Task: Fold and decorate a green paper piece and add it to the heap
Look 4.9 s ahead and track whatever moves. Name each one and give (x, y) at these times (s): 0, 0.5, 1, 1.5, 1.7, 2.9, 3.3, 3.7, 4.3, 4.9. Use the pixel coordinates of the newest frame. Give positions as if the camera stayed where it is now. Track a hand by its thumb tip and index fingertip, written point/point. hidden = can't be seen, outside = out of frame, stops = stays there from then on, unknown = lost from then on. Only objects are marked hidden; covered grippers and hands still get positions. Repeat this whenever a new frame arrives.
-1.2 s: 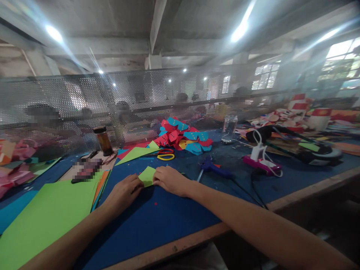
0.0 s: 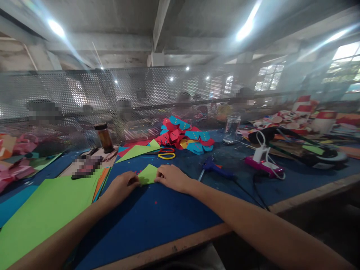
left hand: (139, 181)/(138, 185) (139, 181)/(136, 185) (137, 181)/(135, 183) (135, 182)/(135, 183) (135, 182)/(135, 183) (133, 183)/(132, 184) (133, 183)/(132, 184) (133, 184)/(137, 185) (130, 185)/(130, 185) (126, 188)/(129, 186)
right hand: (154, 181)/(158, 179) (155, 180)/(159, 179) (157, 180)/(160, 178) (160, 177)/(159, 177) (161, 177)/(160, 178) (165, 177)/(161, 178) (170, 175)/(166, 176) (161, 179)/(165, 176) (171, 178)/(168, 177) (178, 177)/(173, 177)

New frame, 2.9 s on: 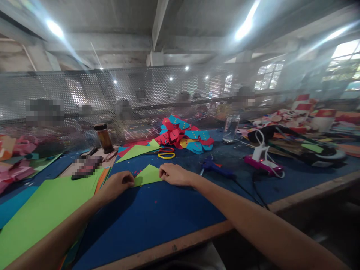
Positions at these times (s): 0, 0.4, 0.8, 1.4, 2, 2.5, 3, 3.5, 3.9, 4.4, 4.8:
left hand: (133, 183)/(132, 184) (133, 183)/(132, 184) (133, 184)/(137, 185) (130, 185)/(130, 185) (126, 188)/(129, 186) (120, 190)/(126, 187) (118, 190)/(127, 187) (134, 184)/(133, 186) (139, 182)/(137, 186) stops
right hand: (165, 176)/(161, 177) (169, 175)/(166, 176) (161, 179)/(165, 176) (170, 178)/(168, 177) (178, 176)/(173, 176) (182, 174)/(173, 176) (174, 162)/(167, 164) (154, 180)/(156, 179) stops

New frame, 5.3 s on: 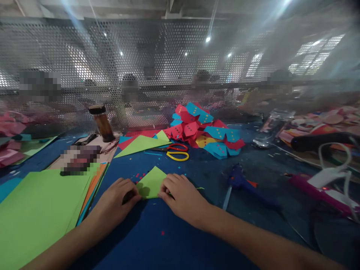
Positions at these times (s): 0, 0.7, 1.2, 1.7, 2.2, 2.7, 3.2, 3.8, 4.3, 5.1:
left hand: (141, 194)/(136, 200) (140, 195)/(139, 200) (140, 193)/(138, 201) (141, 190)/(139, 198) (142, 189)/(140, 196) (141, 191)/(150, 194) (139, 200)/(153, 198) (140, 200)/(155, 197) (139, 200)/(158, 196) (139, 199)/(150, 197)
right hand: (160, 193)/(163, 194) (162, 196)/(163, 197) (162, 195)/(163, 195) (161, 190)/(164, 192) (161, 190)/(163, 193) (162, 191)/(164, 191) (162, 190)/(163, 190) (170, 188)/(169, 190) (171, 188)/(171, 189) (181, 190)/(174, 189)

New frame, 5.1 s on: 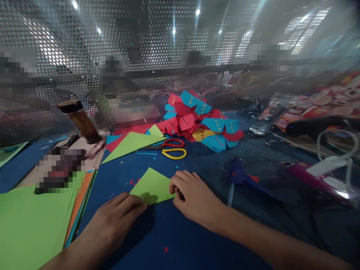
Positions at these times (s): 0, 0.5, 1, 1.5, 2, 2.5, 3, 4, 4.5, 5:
left hand: (135, 213)/(148, 208) (136, 214)/(148, 209) (124, 220)/(137, 211) (90, 232)/(119, 214) (91, 238)/(122, 216) (94, 236)/(121, 218) (93, 236)/(121, 217) (131, 212)/(135, 210) (134, 203)/(133, 208) (133, 200)/(132, 208)
right hand: (181, 193)/(174, 193) (163, 199)/(163, 200) (165, 199)/(165, 200) (165, 199)/(166, 200) (169, 199)/(168, 201) (192, 201)/(183, 203) (201, 198)/(193, 201) (167, 197)/(169, 199) (168, 196)/(170, 198) (169, 193)/(169, 198)

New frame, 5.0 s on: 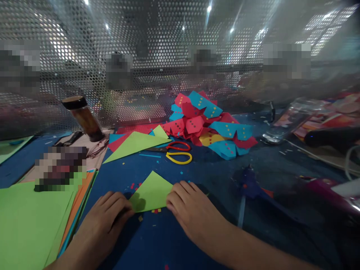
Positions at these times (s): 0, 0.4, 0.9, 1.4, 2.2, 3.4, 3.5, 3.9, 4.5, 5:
left hand: (134, 207)/(132, 214) (133, 206)/(130, 213) (134, 205)/(132, 210) (131, 210)/(140, 210) (134, 216)/(144, 208) (143, 231)/(149, 210) (142, 230)/(148, 209) (144, 232)/(148, 210) (146, 233)/(151, 210) (149, 236)/(152, 211)
right hand: (172, 202)/(172, 207) (171, 201)/(172, 207) (170, 199)/(172, 202) (170, 197)/(172, 200) (175, 196)/(174, 199) (183, 198)/(181, 200) (183, 198)/(181, 200) (184, 196)/(182, 197) stops

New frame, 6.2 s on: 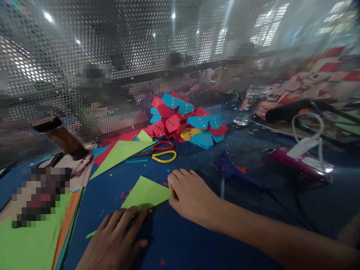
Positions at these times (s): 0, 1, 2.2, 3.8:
left hand: (143, 235)/(148, 209) (143, 236)/(148, 210) (139, 242)/(142, 213) (134, 229)/(141, 214)
right hand: (175, 191)/(174, 191) (181, 188)/(179, 185) (161, 211)/(152, 211) (160, 188)/(161, 193)

